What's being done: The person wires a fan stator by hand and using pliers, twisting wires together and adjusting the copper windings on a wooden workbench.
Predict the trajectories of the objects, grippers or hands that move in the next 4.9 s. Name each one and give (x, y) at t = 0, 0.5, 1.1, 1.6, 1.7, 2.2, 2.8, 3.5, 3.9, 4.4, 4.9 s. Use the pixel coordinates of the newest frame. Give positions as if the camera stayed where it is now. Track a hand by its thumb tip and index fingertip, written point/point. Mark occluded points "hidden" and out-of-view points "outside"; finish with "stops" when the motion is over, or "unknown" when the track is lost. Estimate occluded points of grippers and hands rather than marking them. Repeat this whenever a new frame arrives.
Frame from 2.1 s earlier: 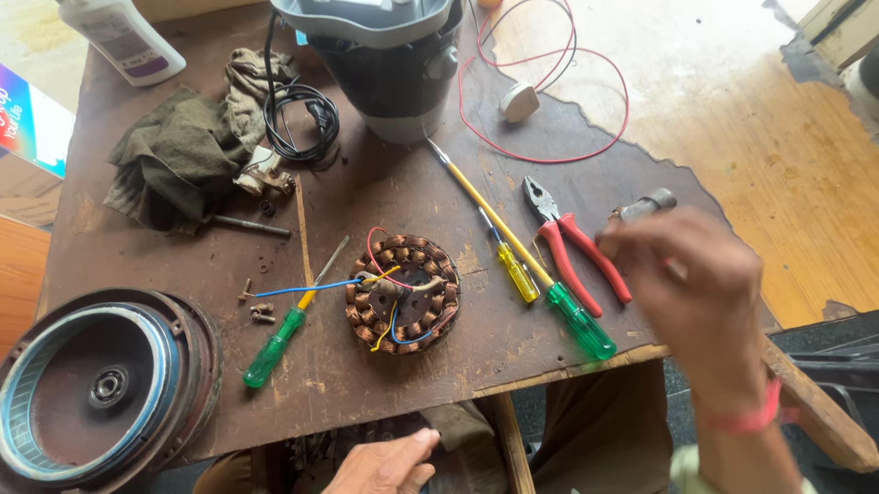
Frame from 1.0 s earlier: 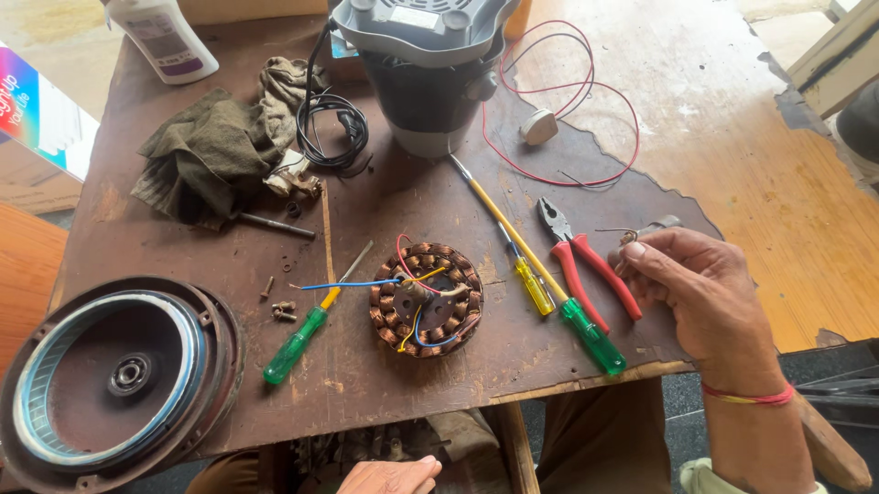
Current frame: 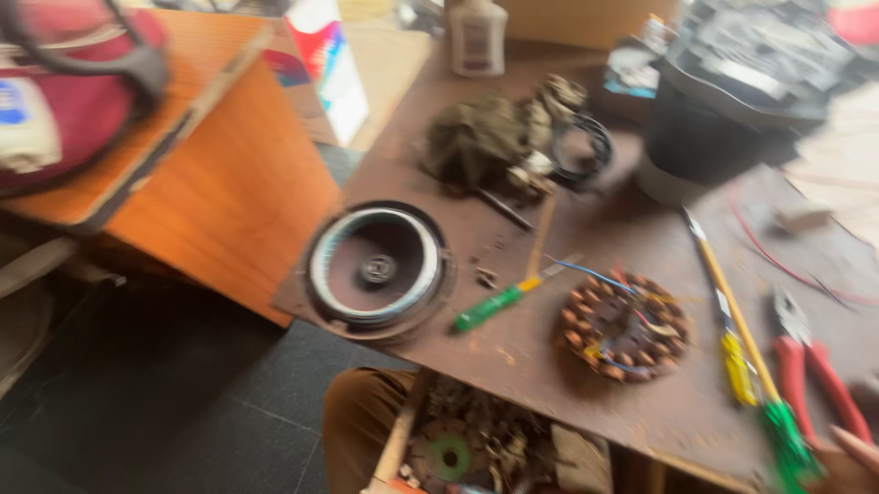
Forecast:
copper-wound fan stator: (622, 327) (638, 318) (549, 239) (635, 291) (644, 298) (640, 302) (653, 301) stops
short thin black wire piece: hidden hidden hidden hidden hidden hidden hidden (690, 469) (695, 459) (697, 441) (678, 432)
left hand: (544, 317)/(535, 275) (683, 312)/(670, 268) (606, 200)/(596, 183) (695, 264)/(689, 241) (712, 275)/(705, 250) (704, 287)/(699, 259) (704, 330)/(702, 314) (690, 476)/(694, 460) (698, 473)/(705, 453) (697, 445)/(702, 427) (673, 428)/(683, 412)
right hand: (808, 400)/(821, 376) (697, 399)/(703, 364) (669, 411)/(676, 395) (659, 420)/(667, 407) (664, 416)/(673, 408) outside outside (678, 486)/(677, 465) (678, 476)/(692, 459) (682, 455)/(693, 445) (672, 451)/(678, 435)

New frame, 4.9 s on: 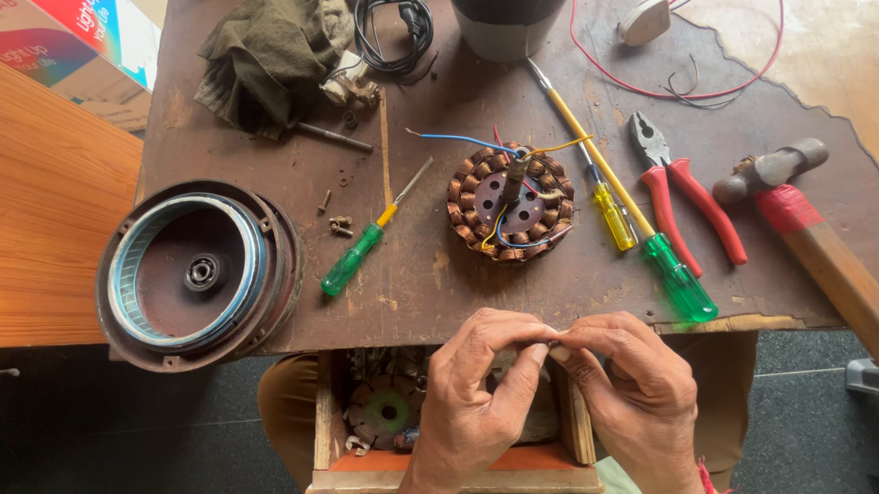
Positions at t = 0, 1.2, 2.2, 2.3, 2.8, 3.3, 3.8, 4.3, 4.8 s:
red-handled pliers: (676, 188) (676, 188) (676, 188) (676, 188) (676, 188) (676, 188) (676, 188) (676, 188) (661, 175)
short thin black wire piece: (554, 342) (577, 359) (582, 379) (585, 378) (575, 358) (575, 355) (568, 367) (562, 359) (482, 328)
left hand: (540, 347)/(541, 329) (575, 370)/(575, 349) (592, 391)/(579, 376) (595, 388)/(582, 373) (575, 367)/(566, 358) (576, 367)/(569, 357) (549, 363)/(566, 360) (558, 364)/(565, 355) (483, 340)/(473, 332)
right hand: (563, 354)/(562, 339) (573, 379)/(588, 359) (583, 381)/(587, 372) (586, 381)/(591, 369) (583, 370)/(588, 352) (581, 369)/(590, 353) (565, 383)/(575, 359) (571, 372)/(576, 354) (654, 198)/(700, 219)

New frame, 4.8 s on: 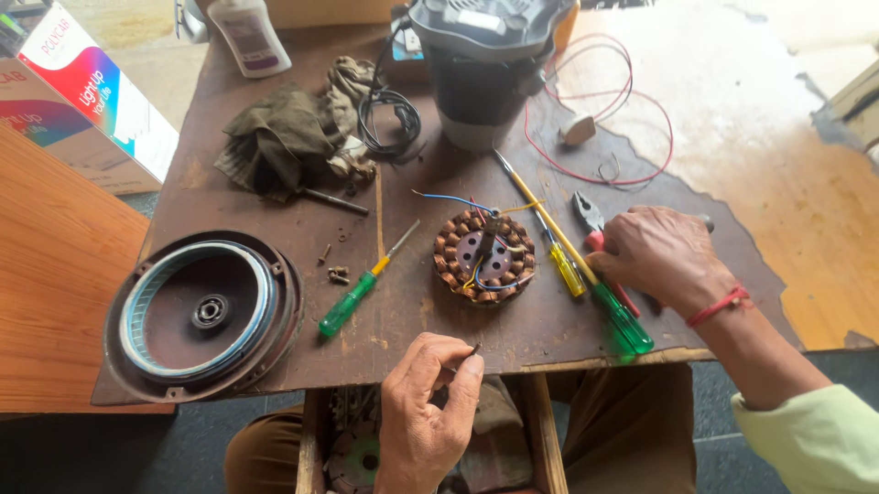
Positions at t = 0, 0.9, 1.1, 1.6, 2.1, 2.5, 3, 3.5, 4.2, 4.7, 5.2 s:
red-handled pliers: (599, 240) (549, 416) (541, 411) (534, 416) (538, 422) (539, 422) (530, 431) (542, 422) (516, 454) (527, 436) (536, 430)
short thin black wire piece: (475, 350) (475, 358) (488, 356) (483, 360) (492, 367) (500, 372) (494, 374) (494, 382) (470, 360) (493, 360) (493, 370)
left hand: (476, 360)/(468, 353) (470, 371)/(469, 366) (484, 371)/(477, 359) (488, 378)/(478, 371) (488, 385)/(484, 367) (497, 385)/(489, 368) (484, 389)/(484, 367) (492, 392)/(490, 375) (463, 364)/(462, 349) (489, 376)/(487, 362) (488, 382)/(487, 370)
right hand: (596, 257)/(631, 273) (536, 465)/(543, 435) (540, 464)/(533, 424) (531, 464)/(523, 424) (514, 469)/(538, 439) (522, 465)/(530, 432) (514, 482)/(523, 457) (541, 456)/(548, 424) outside/(495, 479) (525, 485)/(509, 468) (514, 478)/(528, 435)

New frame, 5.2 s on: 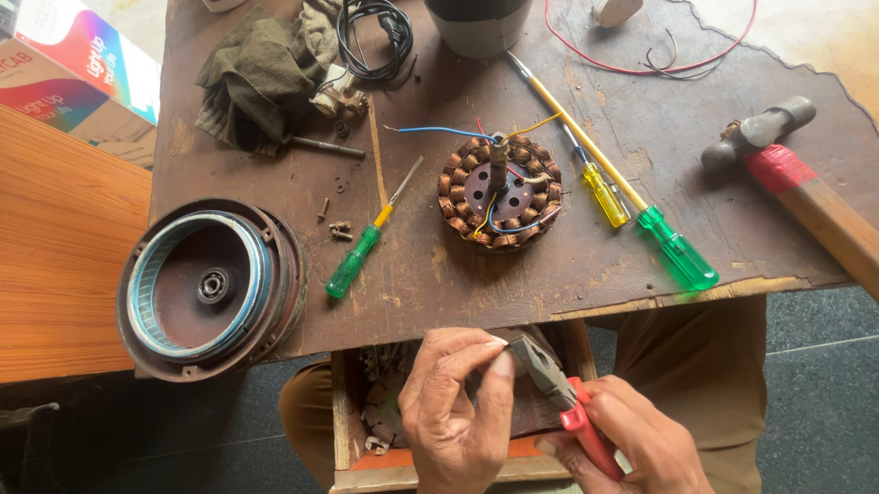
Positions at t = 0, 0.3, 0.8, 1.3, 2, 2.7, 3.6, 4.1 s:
red-handled pliers: (571, 403) (579, 399) (580, 401) (579, 404) (582, 402) (583, 336) (553, 281) (553, 281)
short thin black wire piece: (510, 344) (505, 356) (515, 354) (517, 356) (518, 359) (472, 343) (501, 352) (528, 353)
left hand: (506, 358)/(501, 347) (504, 359)/(498, 347) (511, 362)/(504, 353) (514, 361)/(509, 355) (515, 363)/(513, 359) (466, 348)/(460, 338) (491, 352)/(488, 342) (507, 370)/(506, 349)
right hand: (551, 448)/(566, 403) (576, 436)/(592, 410) (563, 444)/(575, 413) (569, 439)/(581, 404) (569, 437)/(582, 410) (584, 373)/(596, 333) (519, 366)/(518, 356) (546, 357)/(561, 332)

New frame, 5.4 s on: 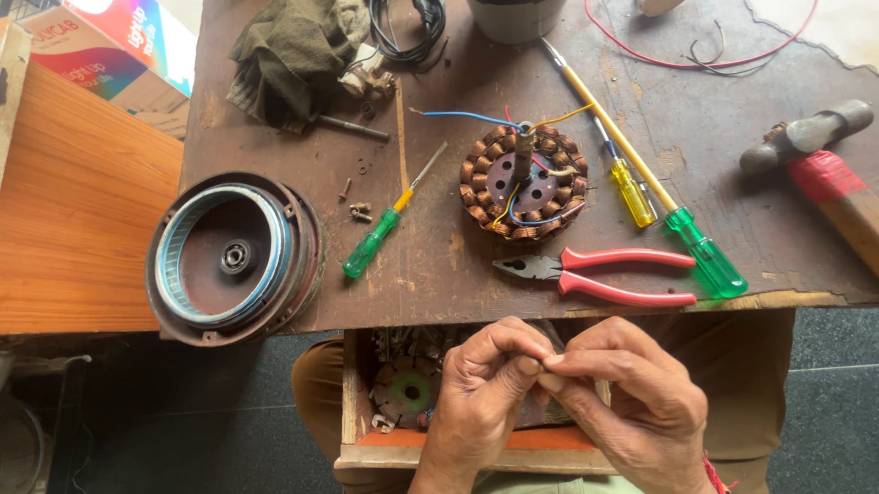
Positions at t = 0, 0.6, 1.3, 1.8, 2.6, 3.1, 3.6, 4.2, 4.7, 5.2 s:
short thin black wire piece: (543, 365) (565, 352) (582, 360) (569, 365) (546, 363) (539, 361) (553, 365) (483, 324) (465, 333) hidden
left hand: (536, 361)/(545, 360) (560, 373)/(548, 347) (578, 380)/(565, 357) (570, 390)/(561, 376) (536, 373)/(521, 361) (536, 367)/(527, 360) (560, 376)/(549, 360) (483, 333)/(472, 320) (472, 341)/(454, 331) (487, 246)/(470, 233)
right hand: (549, 390)/(554, 360) (580, 357)/(580, 336) (588, 368)/(588, 339) (578, 381)/(583, 362) (560, 376)/(563, 359) (545, 376)/(543, 360) (563, 377)/(559, 362) (625, 225)/(621, 215) (574, 189)/(588, 144) (588, 188)/(590, 172)

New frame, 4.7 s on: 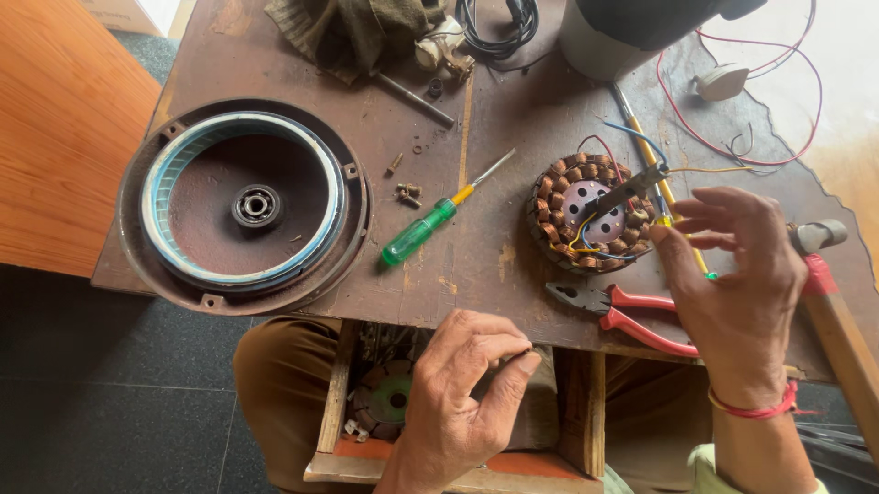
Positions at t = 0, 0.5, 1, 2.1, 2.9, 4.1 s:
left hand: (534, 359)/(523, 346) (588, 264)/(593, 248) (613, 246)/(645, 227) (621, 252)/(640, 238) (600, 241)/(601, 222) (624, 260)/(640, 241)
right hand: (657, 228)/(699, 193) (665, 231)/(687, 218) (675, 247)/(704, 221) (709, 239)/(719, 220) (626, 249)/(648, 218) (738, 295)/(768, 267)

